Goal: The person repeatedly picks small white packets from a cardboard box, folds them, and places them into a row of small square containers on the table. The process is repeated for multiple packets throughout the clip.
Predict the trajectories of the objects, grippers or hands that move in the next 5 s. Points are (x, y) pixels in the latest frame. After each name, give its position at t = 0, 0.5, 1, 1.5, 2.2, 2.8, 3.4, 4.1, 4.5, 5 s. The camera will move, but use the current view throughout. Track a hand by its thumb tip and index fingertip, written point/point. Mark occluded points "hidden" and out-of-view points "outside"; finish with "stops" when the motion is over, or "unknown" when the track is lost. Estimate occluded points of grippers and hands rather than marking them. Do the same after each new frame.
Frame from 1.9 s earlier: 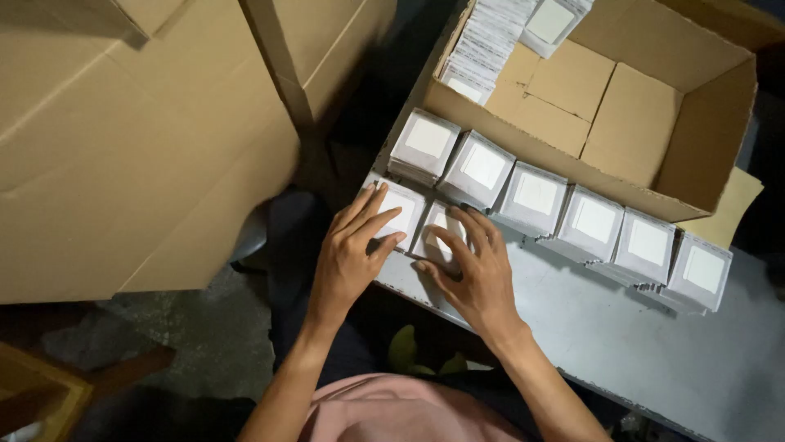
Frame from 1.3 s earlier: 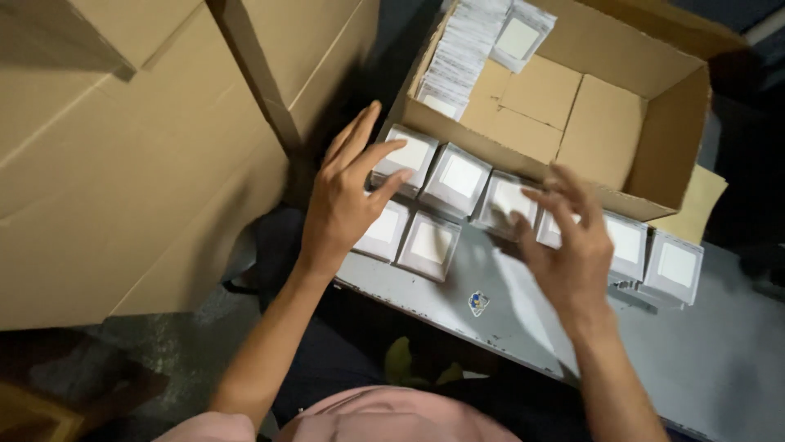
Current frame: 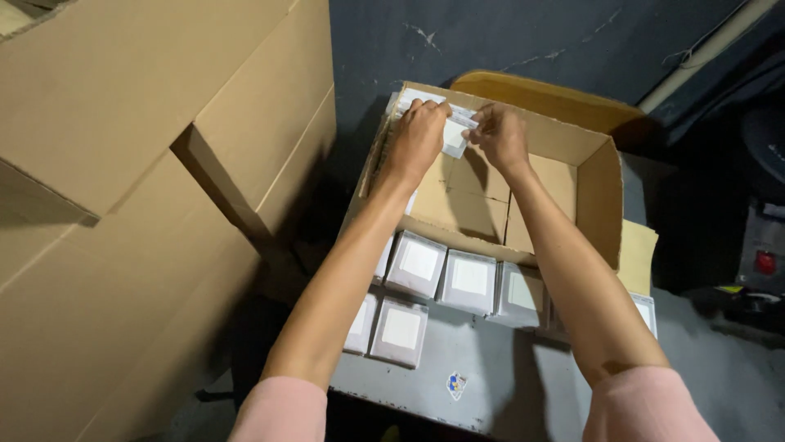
small white packet: (455, 130) (464, 125) (501, 167) (519, 234) (523, 214) (520, 215) (514, 251) (517, 233) (518, 237) (510, 232)
left hand: (436, 120)/(448, 118) (435, 116)/(447, 105) (494, 152)/(491, 149) (516, 202)/(514, 214) (510, 238)/(497, 202) (501, 213)/(502, 226) (517, 233)/(511, 232) (512, 231)/(501, 201) (498, 218)/(511, 208) (504, 220)/(497, 222)
right hand: (472, 132)/(474, 118) (479, 120)/(489, 104) (521, 151)/(534, 132) (544, 206)/(533, 213) (521, 231)/(534, 213) (543, 223)/(532, 226) (522, 233)/(524, 236) (566, 230)/(548, 215) (530, 237)/(538, 228) (537, 227)/(532, 229)

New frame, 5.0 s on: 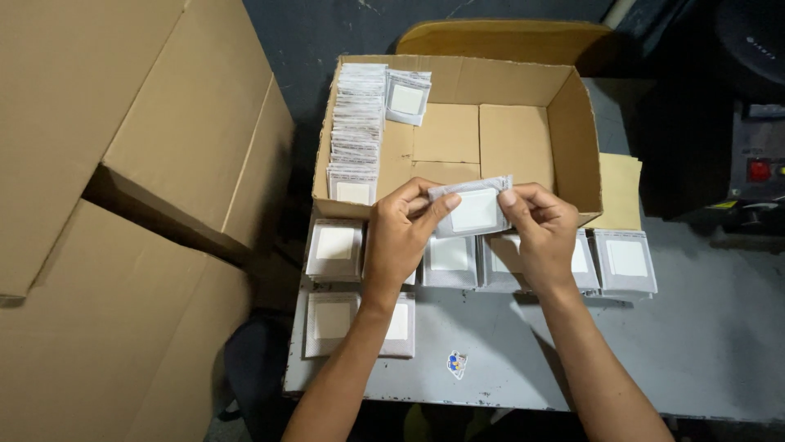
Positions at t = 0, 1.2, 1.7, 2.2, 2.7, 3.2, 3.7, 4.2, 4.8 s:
small white packet: (472, 207) (469, 183) (475, 178) (482, 204) (478, 222) (454, 212) (468, 203) (472, 200) (450, 204)
left hand: (458, 199)/(453, 202) (466, 205)/(453, 202) (471, 210)/(460, 212) (432, 180)/(464, 186) (468, 223)/(459, 173) (452, 194)/(425, 159) (459, 208)/(430, 160) (462, 211)/(431, 165) (428, 208)/(410, 183)
right hand: (501, 194)/(497, 197) (479, 209)/(500, 173) (490, 201)/(501, 173) (482, 213)/(500, 200) (475, 214)/(474, 192) (476, 208)/(497, 184) (493, 200)/(501, 194) (484, 205)/(508, 164) (470, 211)/(475, 205)

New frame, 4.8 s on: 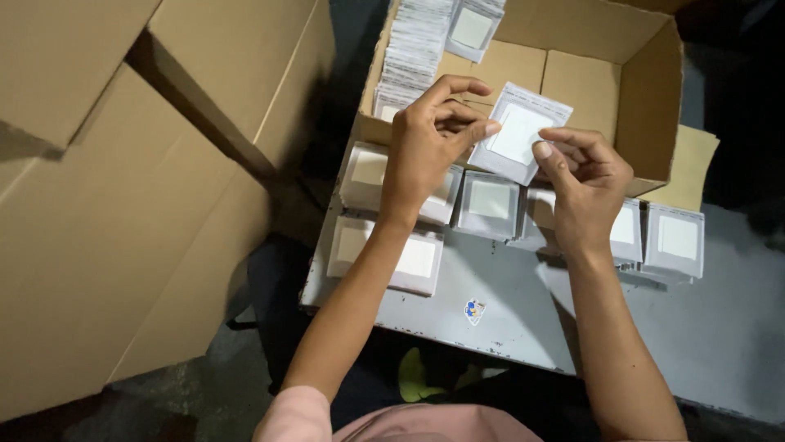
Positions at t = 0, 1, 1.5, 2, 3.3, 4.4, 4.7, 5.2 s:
small white packet: (519, 133) (365, 168) (361, 169) (359, 169) (378, 163) stops
small white packet: (471, 28) (471, 28) (471, 28) (471, 28) (469, 31) (541, 140) (535, 159) (546, 126)
left hand: (501, 127)/(487, 95) (339, 165)/(326, 146) (331, 162)/(329, 150) (331, 159)/(325, 151) (420, 92)/(423, 74) (546, 106)/(540, 98) (542, 118)/(543, 121) (535, 145)/(524, 113)
right hand: (540, 143)/(546, 138) (383, 178)/(377, 168) (363, 205)/(358, 187) (360, 205)/(361, 169) (490, 26)/(492, 8) (537, 147)/(557, 125) (578, 128)/(570, 131) (559, 136)/(577, 117)

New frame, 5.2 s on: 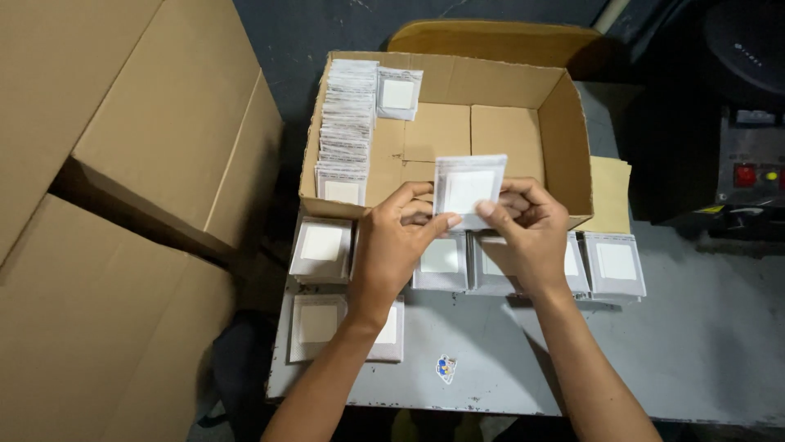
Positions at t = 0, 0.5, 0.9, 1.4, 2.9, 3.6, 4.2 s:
small white packet: (469, 192) (474, 188) (464, 222) (459, 231) (465, 191) (460, 200) (341, 302)
left hand: (455, 219)/(441, 190) (432, 193)/(446, 204) (450, 213)/(435, 171) (452, 214)/(444, 203) (453, 218)/(439, 199) (429, 219)/(427, 203) (312, 316)/(307, 309)
right hand: (480, 203)/(492, 182) (491, 204)/(496, 186) (498, 203)/(488, 195) (476, 209)/(495, 179) (477, 207)/(491, 195) (461, 219)/(468, 213) (368, 315)/(354, 317)

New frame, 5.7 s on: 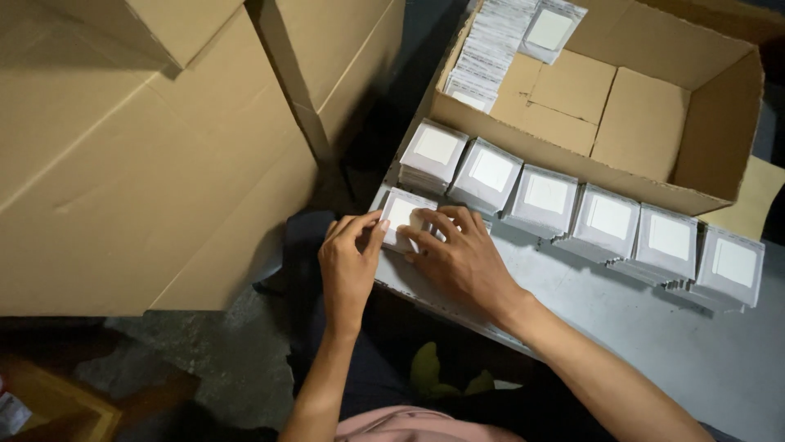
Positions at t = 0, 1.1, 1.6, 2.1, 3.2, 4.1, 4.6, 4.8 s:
small white packet: (549, 29) (549, 29) (549, 29) (549, 29) (555, 33) (604, 22) (632, 102) (645, 111)
left hand: (389, 221)/(382, 214) (525, 59)/(523, 31) (529, 49)/(516, 20) (525, 50)/(515, 18) (520, 48)/(512, 15) (531, 29)/outside (630, 81)/(610, 89) (658, 79)/(640, 73)
right hand: (411, 251)/(405, 232) (615, 169)/(606, 147) (604, 148)/(600, 140) (590, 56)/(586, 33) (560, 34)/(577, 36) (639, 10)/outside (629, 106)/(663, 70) (627, 133)/(664, 97)

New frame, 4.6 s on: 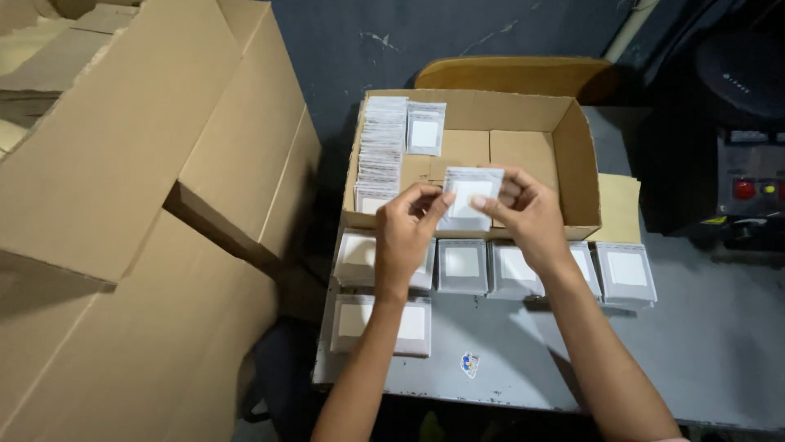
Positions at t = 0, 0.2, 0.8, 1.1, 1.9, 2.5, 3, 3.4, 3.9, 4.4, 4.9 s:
small white packet: (471, 199) (485, 200) (472, 195) (478, 204) (486, 224) (487, 216) (493, 206) (474, 228) (467, 217) (467, 212) (460, 206)
left hand: (455, 195)/(449, 199) (470, 193)/(462, 186) (460, 215)/(450, 200) (461, 215)/(448, 198) (481, 236)/(464, 227) (468, 222)/(465, 221) (458, 213)/(455, 209) (457, 217)/(446, 196) (456, 217)/(448, 212) (466, 223)/(437, 191) (460, 219)/(427, 186)
right hand: (466, 207)/(481, 173) (480, 218)/(496, 184) (489, 213)/(505, 180) (482, 217)/(492, 202) (493, 212)/(496, 212) (476, 233)/(494, 201) (487, 226)/(508, 203) (498, 199)/(493, 189) (490, 211)/(514, 181) (488, 210)/(501, 181) (475, 219)/(481, 210)

